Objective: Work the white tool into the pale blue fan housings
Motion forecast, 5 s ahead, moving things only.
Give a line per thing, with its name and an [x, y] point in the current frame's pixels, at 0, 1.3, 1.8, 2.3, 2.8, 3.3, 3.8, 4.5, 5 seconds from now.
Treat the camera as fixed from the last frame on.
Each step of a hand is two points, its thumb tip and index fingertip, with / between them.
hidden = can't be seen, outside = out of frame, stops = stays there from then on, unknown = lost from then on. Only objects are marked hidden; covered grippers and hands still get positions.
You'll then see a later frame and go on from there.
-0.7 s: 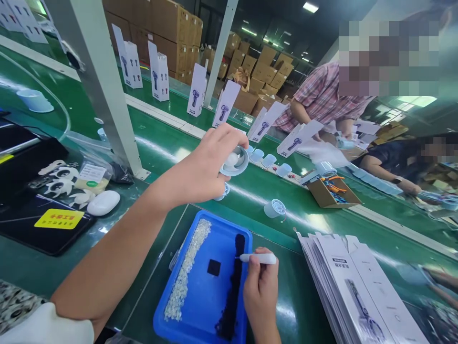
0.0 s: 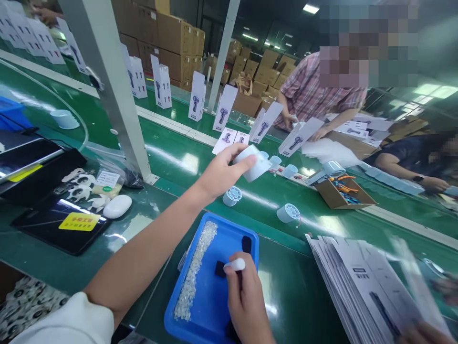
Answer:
white pen-shaped tool: [235, 265] [308, 257] [306, 263] [304, 268] outside outside [354, 337] [329, 316] [342, 322]
pale blue fan housing: [253, 162] [301, 202] hidden [283, 191] [299, 201] [327, 217] stops
left hand: [258, 160]/[257, 155] [294, 185]/[282, 194] [322, 214]/[317, 269] [273, 207]/[270, 186] [238, 195]/[241, 189] outside/[364, 343] unknown
right hand: [235, 269]/[229, 269] [299, 257]/[297, 248] unknown

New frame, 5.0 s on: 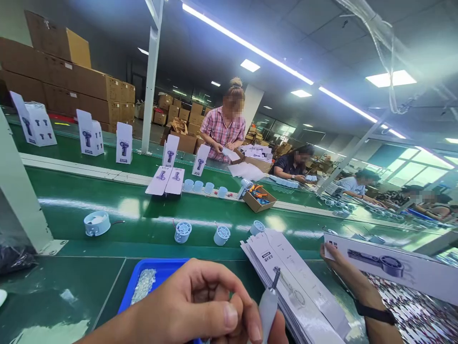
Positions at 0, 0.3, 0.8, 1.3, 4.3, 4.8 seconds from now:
white pen-shaped tool: [267, 312] [254, 325] [259, 325] [251, 314] hidden hidden
left hand: [244, 313]/[250, 316] [240, 317]/[245, 338] [228, 295]/[252, 287] [207, 231]/[236, 233] unknown
right hand: [325, 237]/[345, 254] [344, 253]/[333, 252] [353, 248]/[336, 259] [358, 259]/[332, 253] unknown

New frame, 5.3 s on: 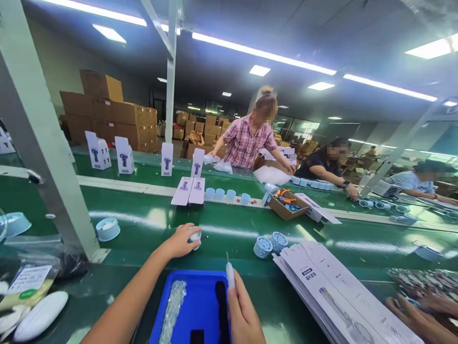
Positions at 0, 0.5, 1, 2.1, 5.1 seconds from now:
white pen-shaped tool: [230, 277] [207, 297] [204, 300] [236, 314] hidden
pale blue fan housing: [194, 237] [194, 221] [187, 220] [175, 212] [214, 293]
left hand: [199, 238]/[201, 228] [197, 228]/[199, 211] [193, 227]/[196, 207] [190, 218]/[182, 199] [210, 240]/[208, 284]
right hand: [230, 289]/[230, 270] [209, 294]/[207, 294] [204, 299]/[203, 295] [236, 311]/[236, 305] unknown

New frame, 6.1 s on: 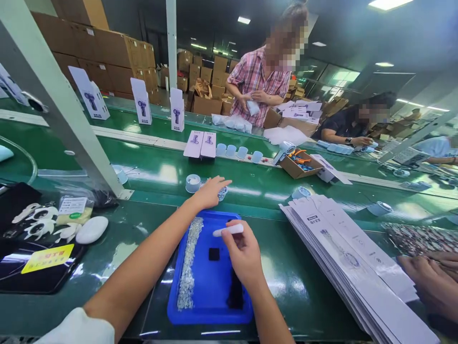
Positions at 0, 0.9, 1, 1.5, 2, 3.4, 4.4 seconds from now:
white pen-shaped tool: [228, 230] [221, 232] [224, 231] [232, 233] [235, 240] [240, 237] [276, 218]
pale blue fan housing: [192, 183] [193, 154] [191, 150] [192, 145] [197, 142] [214, 149] [245, 154]
left hand: [214, 197]/[229, 183] [201, 162]/[193, 147] [200, 157]/[190, 144] [199, 144]/[187, 135] [193, 130]/[203, 131] [215, 141]/[215, 150] [241, 156]/[231, 163]
right hand: [224, 229]/[225, 227] [221, 229]/[220, 230] [223, 229]/[222, 230] [227, 233]/[228, 235] [231, 238]/[232, 238] [235, 238]/[234, 231] [276, 221]/[275, 214]

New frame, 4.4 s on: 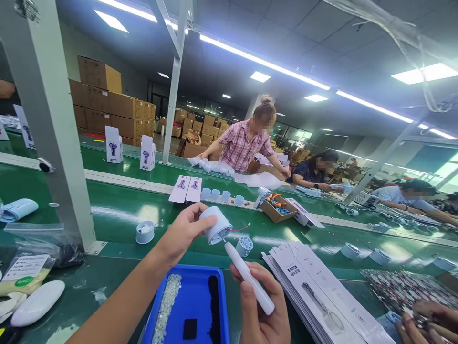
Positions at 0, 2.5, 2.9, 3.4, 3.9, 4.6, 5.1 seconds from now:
white pen-shaped tool: [249, 277] [255, 285] [224, 286] [202, 282] [205, 285] [228, 320] [200, 313]
pale blue fan housing: hidden [209, 237] [204, 248] stops
pale blue fan housing: [145, 231] [145, 231] [184, 237] [172, 221] [171, 223] [181, 212] [193, 216]
left hand: [219, 215]/[212, 220] [205, 245]/[210, 233] [182, 246]/[191, 231] [182, 222]/[181, 209] [184, 224]/[186, 210] [194, 206]/[190, 192] [198, 200]/[201, 205]
right hand: [249, 280]/[249, 273] [257, 294]/[253, 281] [222, 283]/[224, 283] [201, 279]/[201, 279] [202, 283]/[203, 285] [226, 321]/[224, 317] [200, 315]/[197, 318]

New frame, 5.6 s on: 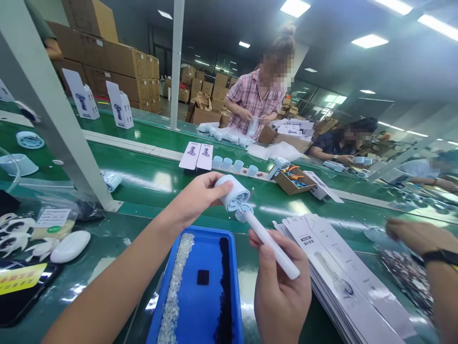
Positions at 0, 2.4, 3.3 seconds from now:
white pen-shaped tool: [271, 245] [228, 243] [214, 239]
pale blue fan housing: [232, 192] [209, 200] [209, 200]
pale blue fan housing: [111, 180] [111, 180] [152, 179]
right hand: [265, 246]/[271, 236] [234, 249]/[222, 244] [213, 238]/[211, 237]

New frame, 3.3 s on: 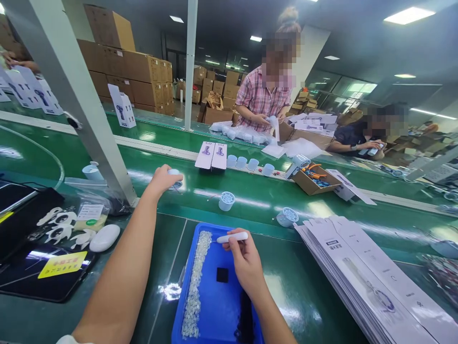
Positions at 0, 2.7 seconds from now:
white pen-shaped tool: [233, 237] [245, 183]
pale blue fan housing: [174, 178] [351, 219]
left hand: [182, 180]/[174, 175] [246, 178]/[248, 178]
right hand: [231, 236]/[229, 235] [444, 287]/[433, 281]

